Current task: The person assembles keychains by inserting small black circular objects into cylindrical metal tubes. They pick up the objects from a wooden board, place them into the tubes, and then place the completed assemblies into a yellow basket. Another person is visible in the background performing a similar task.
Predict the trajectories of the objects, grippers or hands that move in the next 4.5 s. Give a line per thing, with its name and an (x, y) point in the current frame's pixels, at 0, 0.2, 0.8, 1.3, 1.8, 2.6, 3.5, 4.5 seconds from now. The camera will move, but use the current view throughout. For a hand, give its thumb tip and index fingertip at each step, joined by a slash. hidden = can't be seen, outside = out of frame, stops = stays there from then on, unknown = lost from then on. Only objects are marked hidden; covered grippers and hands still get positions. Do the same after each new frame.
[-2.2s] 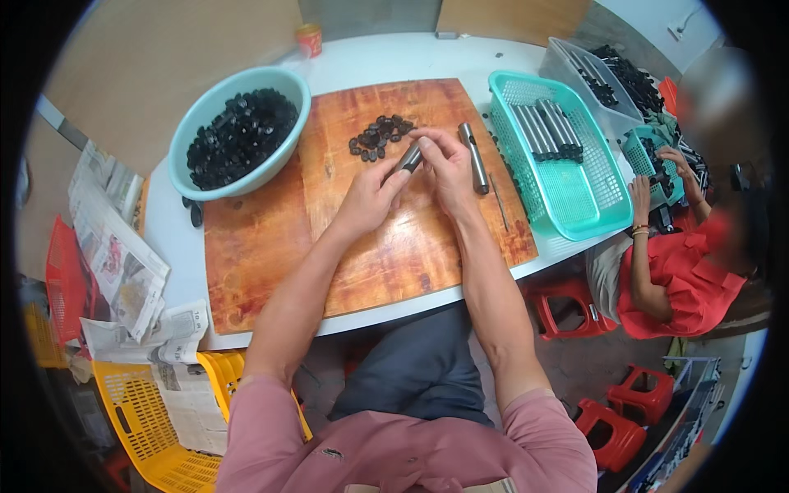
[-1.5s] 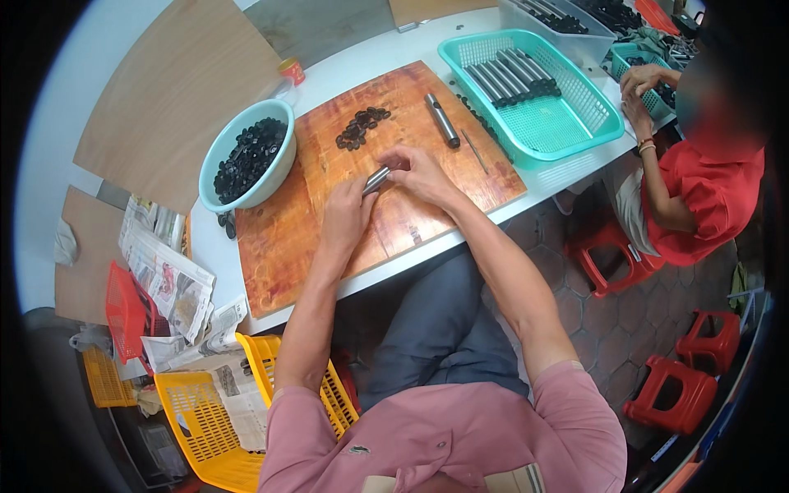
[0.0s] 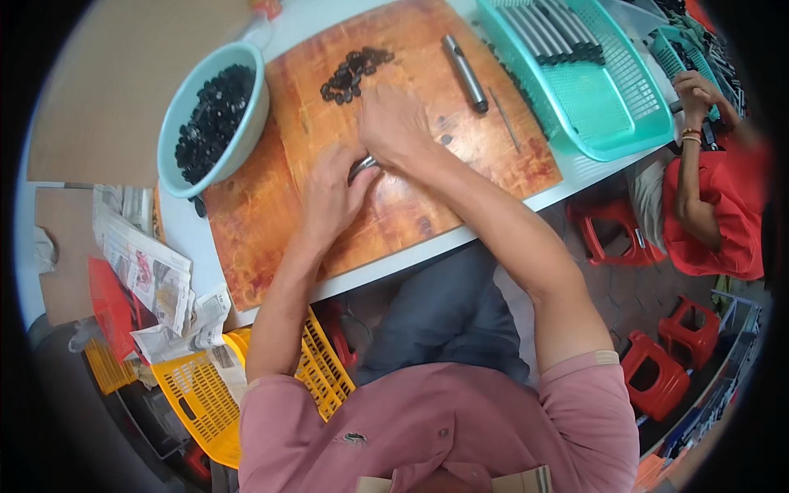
silver metal tube: (357, 169) (362, 178) (356, 167) (247, 283) (191, 420) (240, 366) stops
left hand: (374, 167)/(364, 156) (378, 175)/(370, 160) (366, 164)/(358, 154) (248, 212)/(277, 214) (196, 373)/(205, 372) (253, 343)/(258, 350) (251, 344)/(244, 338) (248, 344)/(243, 336)
right hand: (370, 110)/(371, 101) (373, 118)/(376, 109) (376, 97)/(382, 106) (386, 97)/(401, 106) (388, 92)/(406, 107) (402, 93)/(423, 109) stops

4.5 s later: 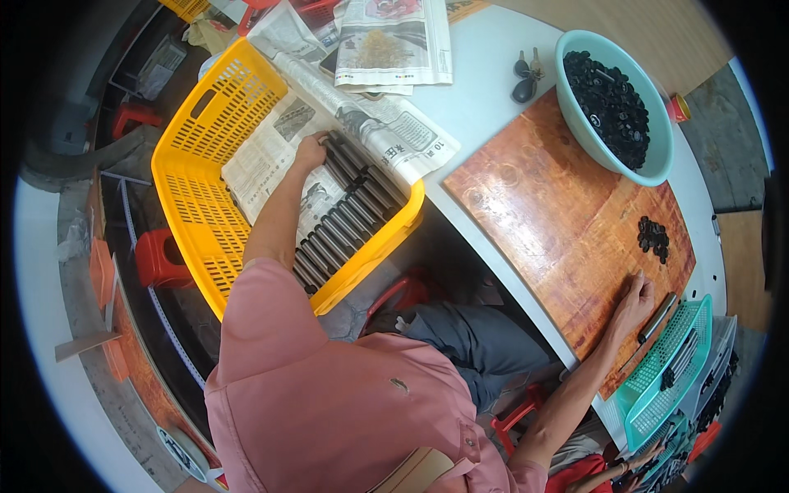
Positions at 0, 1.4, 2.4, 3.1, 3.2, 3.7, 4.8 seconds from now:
silver metal tube: (657, 318) (657, 318) (657, 318) (659, 312) (657, 310) (655, 296) (634, 247)
left hand: (323, 145)/(328, 133) (323, 147)/(319, 143) (320, 147)/(312, 139) (264, 96)/(256, 89) (266, 88)/(259, 80) (618, 243)/(629, 234) (641, 246)/(645, 237)
right hand: (643, 271)/(632, 286) (641, 272)/(631, 284) (635, 271)/(627, 279) (655, 315)/(657, 319) (652, 314)/(655, 318) (647, 302)/(647, 310) (620, 261)/(623, 267)

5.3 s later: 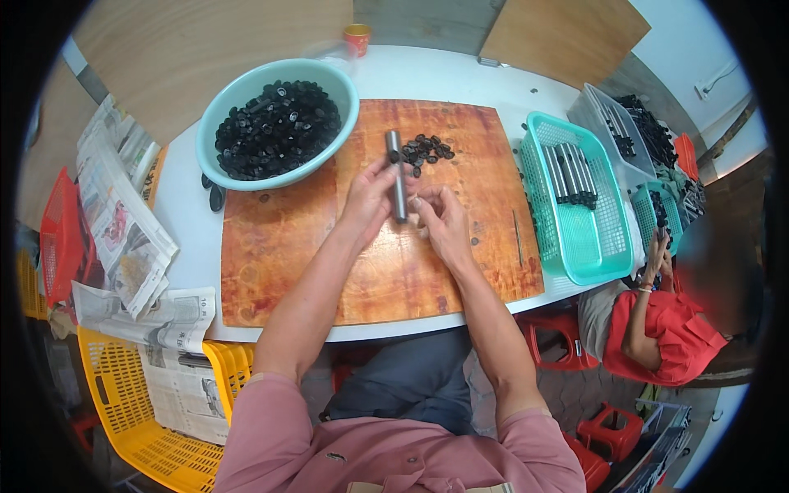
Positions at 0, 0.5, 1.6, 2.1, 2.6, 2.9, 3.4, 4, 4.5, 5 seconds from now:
silver metal tube: (397, 176) (384, 171) (409, 187) (414, 196) (406, 198) (410, 207) (410, 211) (420, 205) stops
small black oval cap: hidden (411, 171) (431, 174) (423, 179) (413, 183) hidden hidden hidden hidden hidden
left hand: (394, 166)/(401, 157) (373, 153)/(387, 151) (405, 173)/(415, 158) (416, 180)/(423, 160) (406, 170)/(422, 173) (414, 175)/(429, 188) (417, 179)/(430, 190) (431, 185)/(441, 198) (430, 187)/(439, 193) (434, 191)/(442, 200)
right hand: (417, 202)/(420, 198) (415, 178)/(418, 168) (431, 184)/(438, 171) (426, 186)/(433, 174) (415, 189)/(425, 166) (431, 176)/(433, 158) (431, 174)/(431, 161) (447, 169)/(449, 154) stops

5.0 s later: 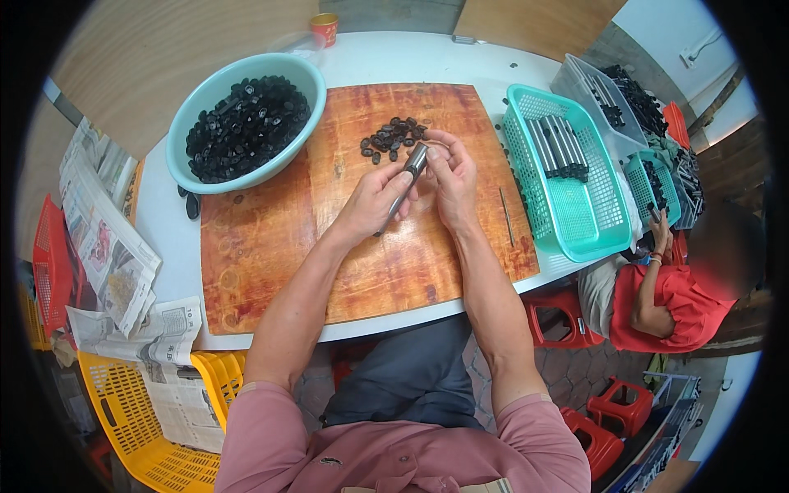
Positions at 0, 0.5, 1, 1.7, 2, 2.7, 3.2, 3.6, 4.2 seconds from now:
silver metal tube: (401, 189) (401, 191) (408, 203) (405, 207) (398, 208) (397, 207) (400, 209) (388, 210) (388, 186)
left hand: (412, 174)/(422, 183) (410, 196)/(410, 176) (415, 209)/(416, 194) (416, 216)/(416, 200) (417, 214)/(414, 200) (417, 213)/(412, 198) (416, 220)/(412, 206) (412, 217)/(406, 203) (401, 193)/(391, 183)
right hand: (429, 149)/(427, 134) (435, 170)/(429, 158) (439, 198)/(435, 180) (418, 159)/(422, 157) (422, 156)/(427, 158) (420, 157)/(423, 155) (425, 167)/(429, 156) (420, 163)/(426, 155) (452, 149)/(450, 151)

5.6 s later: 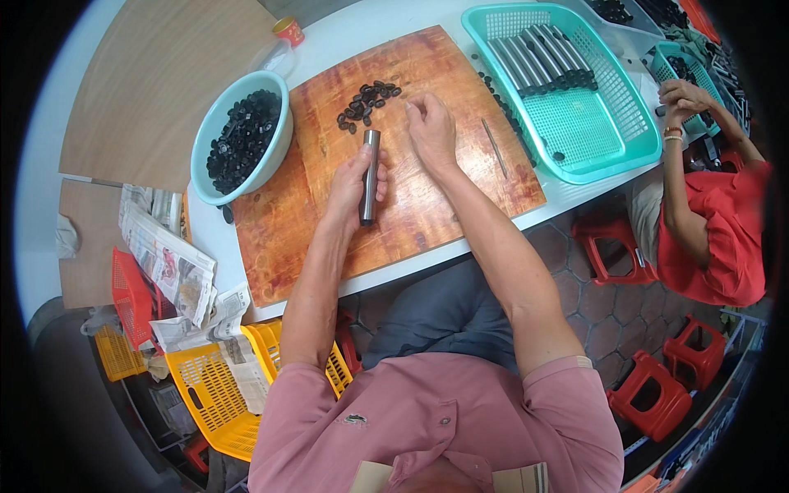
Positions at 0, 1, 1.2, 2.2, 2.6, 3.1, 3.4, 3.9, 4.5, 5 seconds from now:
silver metal tube: (369, 176) (373, 171) (376, 170) (379, 170) (382, 171) (381, 176) (372, 177) (386, 179) (388, 169) (394, 168)
small black oval cap: hidden hidden (381, 149) (425, 142) (388, 146) (376, 156) hidden hidden hidden hidden
left hand: (365, 144)/(385, 157) (365, 154)/(369, 138) (368, 155)/(372, 142) (365, 157)/(378, 143) (368, 158)/(381, 140) (373, 159)/(384, 140) (366, 153)/(381, 144) (379, 154)/(400, 156) (393, 169)/(391, 146) (401, 173)/(401, 153)
right hand: (410, 105)/(413, 108) (375, 153)/(378, 144) (385, 148)/(385, 142) (425, 145)/(434, 140) (395, 156)/(398, 140) (385, 161)/(382, 149) (378, 166)/(373, 152) (415, 157)/(417, 150) (412, 141)/(412, 134) (421, 157)/(414, 141)

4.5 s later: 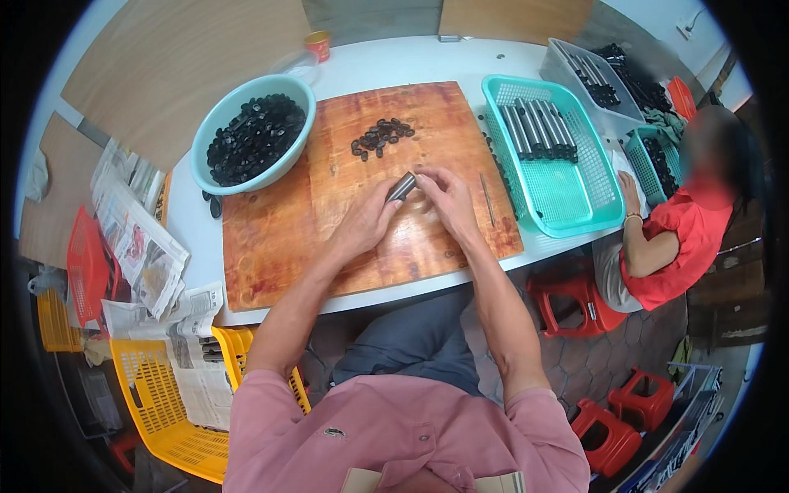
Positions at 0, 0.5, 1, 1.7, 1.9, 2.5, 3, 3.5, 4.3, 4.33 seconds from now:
silver metal tube: (391, 201) (394, 201) (392, 202) (388, 205) (390, 210) (392, 203) (395, 201) (375, 215) (160, 331) (157, 338)
left hand: (398, 202)/(398, 181) (401, 207)/(407, 189) (401, 209)/(403, 192) (399, 209)/(395, 198) (401, 213)/(396, 203) (400, 209)/(397, 195) (402, 207)/(396, 194) (373, 186)/(391, 198) (147, 316)/(154, 309) (146, 327)/(153, 322)
right hand: (418, 181)/(416, 174) (419, 196)/(416, 181) (420, 199)/(418, 186) (407, 156)/(413, 153) (409, 160)/(416, 155) (404, 154)/(421, 148) (416, 147)/(426, 147) (431, 141)/(431, 151) (438, 129)/(438, 140) (437, 129)/(438, 140)

